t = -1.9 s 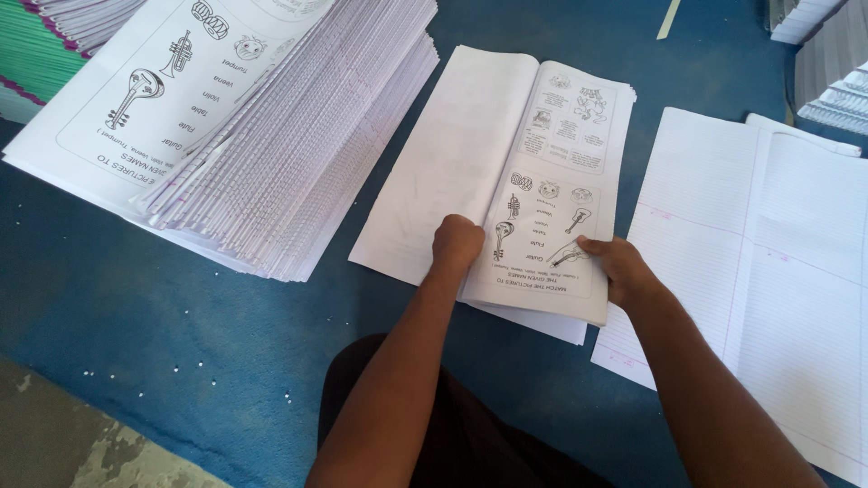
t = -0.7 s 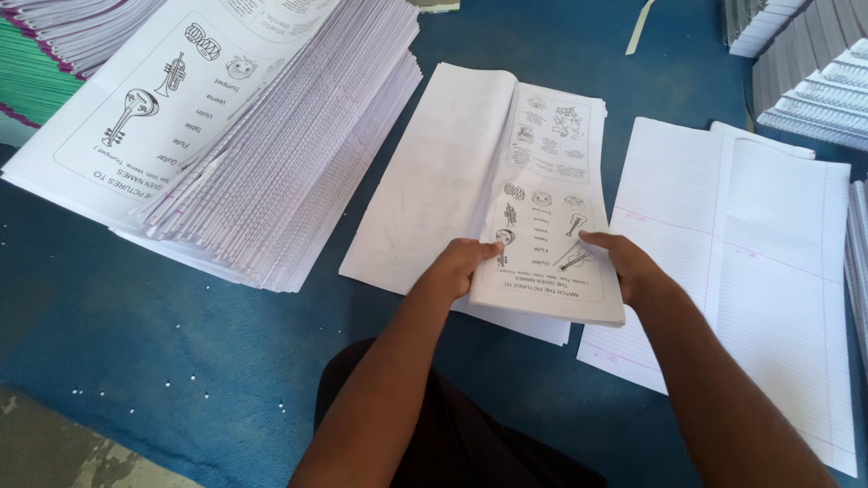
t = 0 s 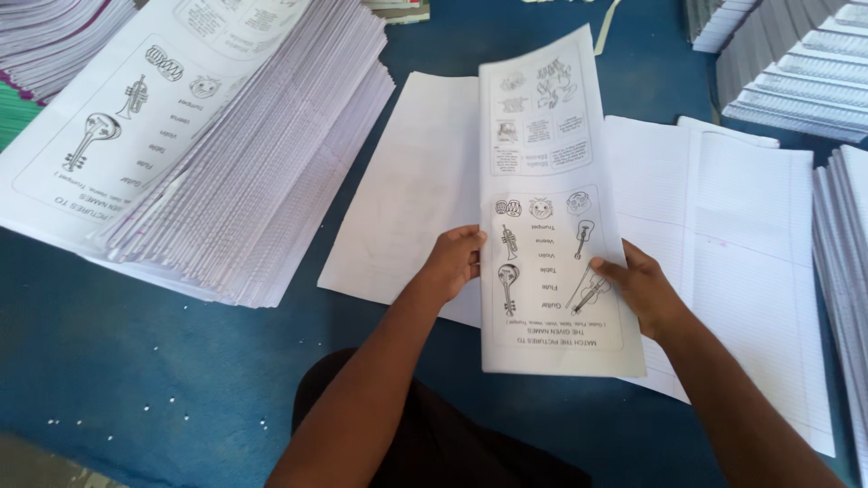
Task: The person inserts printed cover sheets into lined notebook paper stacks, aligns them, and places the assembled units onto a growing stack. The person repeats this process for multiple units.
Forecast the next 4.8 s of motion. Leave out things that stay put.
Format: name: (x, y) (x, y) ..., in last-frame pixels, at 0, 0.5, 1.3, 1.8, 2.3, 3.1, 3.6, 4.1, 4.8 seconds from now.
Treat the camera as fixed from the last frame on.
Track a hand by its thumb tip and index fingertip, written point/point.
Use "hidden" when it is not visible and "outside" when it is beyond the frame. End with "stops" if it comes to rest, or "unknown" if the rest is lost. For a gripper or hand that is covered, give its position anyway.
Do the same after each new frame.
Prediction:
folded booklet with printed picture cover: (549, 194) (587, 148) (649, 130) (645, 128) (664, 129) (659, 152) (661, 149) (663, 151) (636, 140)
left hand: (485, 235)/(492, 232) (523, 186)/(528, 178) (573, 231)/(551, 160) (564, 204)/(561, 177) (579, 156)/(588, 148) (550, 195)/(556, 189) (563, 217)/(569, 210) (565, 217)/(569, 213) (556, 198)/(562, 194)
right hand: (594, 261)/(592, 243) (627, 255)/(624, 235) (668, 226)/(706, 204) (672, 221)/(691, 197) (676, 217)/(695, 182) (669, 217)/(690, 181) (667, 214)/(684, 187) (671, 212)/(680, 189) (625, 260)/(622, 247)

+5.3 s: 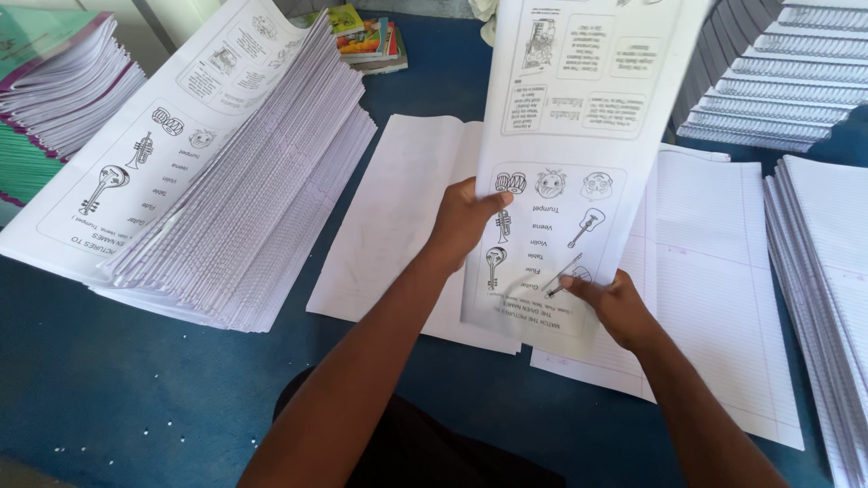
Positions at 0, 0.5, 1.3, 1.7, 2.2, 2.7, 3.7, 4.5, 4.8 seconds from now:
folded booklet with printed picture cover: (567, 146) (539, 171) (535, 229) (530, 238) (512, 210) (412, 121) (173, 102) (187, 111) (183, 110)
left hand: (507, 198)/(512, 192) (497, 224)/(498, 221) (494, 304)/(492, 295) (491, 311)/(491, 300) (458, 277)/(461, 261) (339, 201)/(344, 183) (54, 173)/(67, 150) (61, 161)/(67, 145) (74, 158)/(49, 145)
right hand: (564, 283)/(565, 276) (558, 296)/(558, 288) (551, 312)/(563, 305) (553, 310)/(558, 304) (544, 280)/(545, 267) (436, 207)/(436, 193) (157, 174)/(169, 162) (132, 174)/(178, 175) (116, 182)/(167, 168)

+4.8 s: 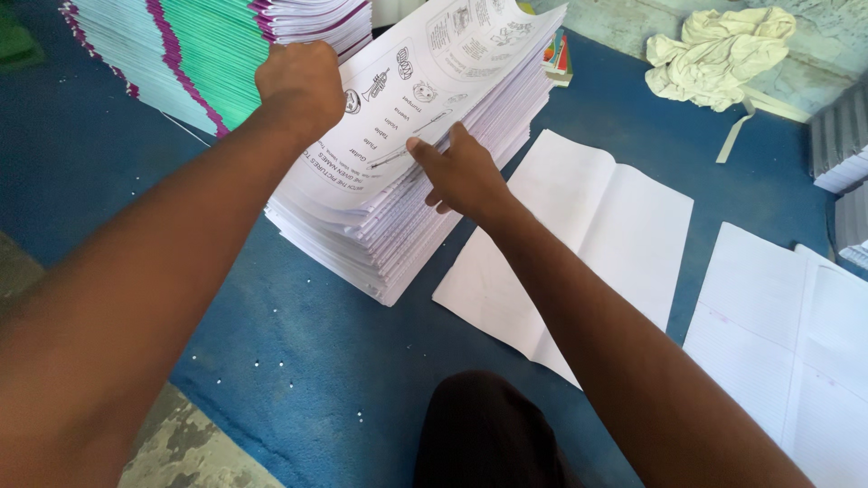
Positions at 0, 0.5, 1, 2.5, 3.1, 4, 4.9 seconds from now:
folded booklet with printed picture cover: (427, 81) (427, 84) (422, 89) (442, 90) stops
large lined sheet with centre crease: (797, 352) (797, 352) (797, 352) (797, 352) (808, 372) stops
left hand: (335, 96)/(319, 77) (349, 102)/(333, 72) (510, 137)/(520, 120) (680, 408)/(661, 393) (695, 413)/(687, 406) (701, 426)/(696, 407) (711, 412)/(680, 436)
right hand: (410, 142)/(434, 139) (421, 148)/(478, 134) (540, 181)/(581, 168) (743, 443)/(742, 429) (722, 435)/(731, 431) (722, 439)/(721, 440) (765, 419)/(748, 433)

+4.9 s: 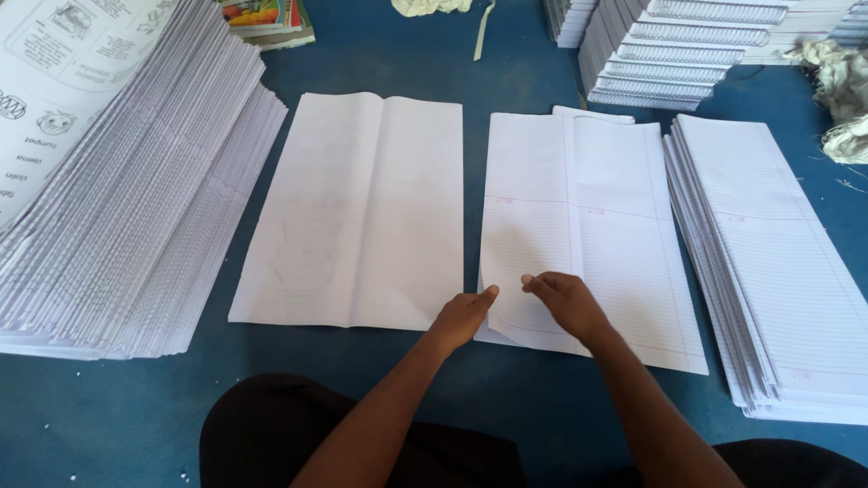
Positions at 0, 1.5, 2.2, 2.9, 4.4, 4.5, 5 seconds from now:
folded bundle of lined paper: (761, 221) (772, 227) (769, 228) (745, 191) (652, 212) stops
left hand: (495, 290)/(488, 321) (490, 307)/(482, 329) stops
right hand: (525, 277)/(528, 292) (721, 295)/(741, 303) (712, 284)/(730, 284) (772, 231)/(780, 194) (687, 244)/(713, 225) (688, 245)/(714, 226) (690, 250)/(715, 235)

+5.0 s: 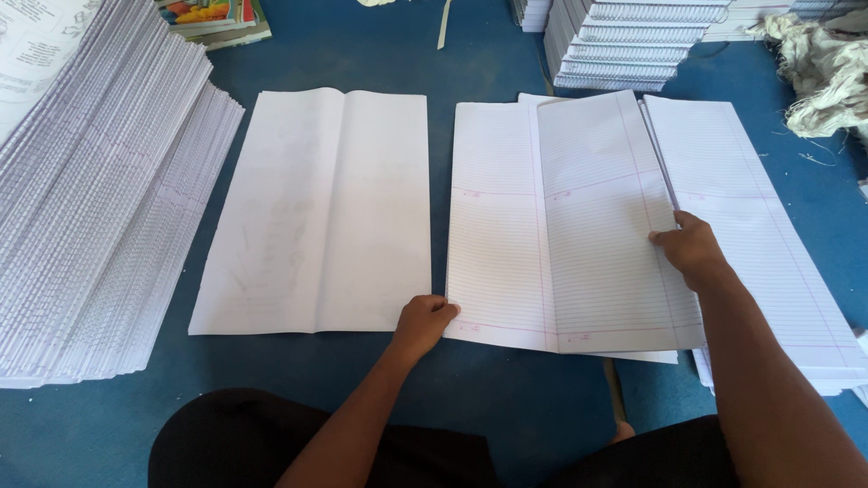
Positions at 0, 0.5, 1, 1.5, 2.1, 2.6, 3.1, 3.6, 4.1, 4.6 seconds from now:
large lined sheet with centre crease: (541, 206) (543, 205) (549, 205) (555, 208) (569, 202) (592, 194) (604, 207) (602, 205) (594, 206) (589, 206)
folded bundle of lined paper: (612, 203) (614, 206) (614, 205) (619, 204) (629, 208) (634, 202) (611, 211) (606, 209) (597, 210) (592, 210)
left hand: (456, 307)/(451, 325) (457, 307)/(451, 326) (473, 296)/(468, 318) (501, 293)/(498, 313) (619, 296)/(617, 310) (658, 309)/(647, 326) (656, 320)/(644, 326) (540, 291)/(533, 281) (551, 290)/(544, 290) (548, 281)/(544, 285)
right hand: (652, 235)/(677, 218) (655, 237)/(675, 223) (657, 238)/(682, 221) (659, 235)/(683, 216) (659, 237)/(679, 223) (660, 202)/(660, 222) (620, 251)/(631, 236) (638, 249)/(644, 243) (627, 251)/(632, 251) (621, 240)/(633, 248)

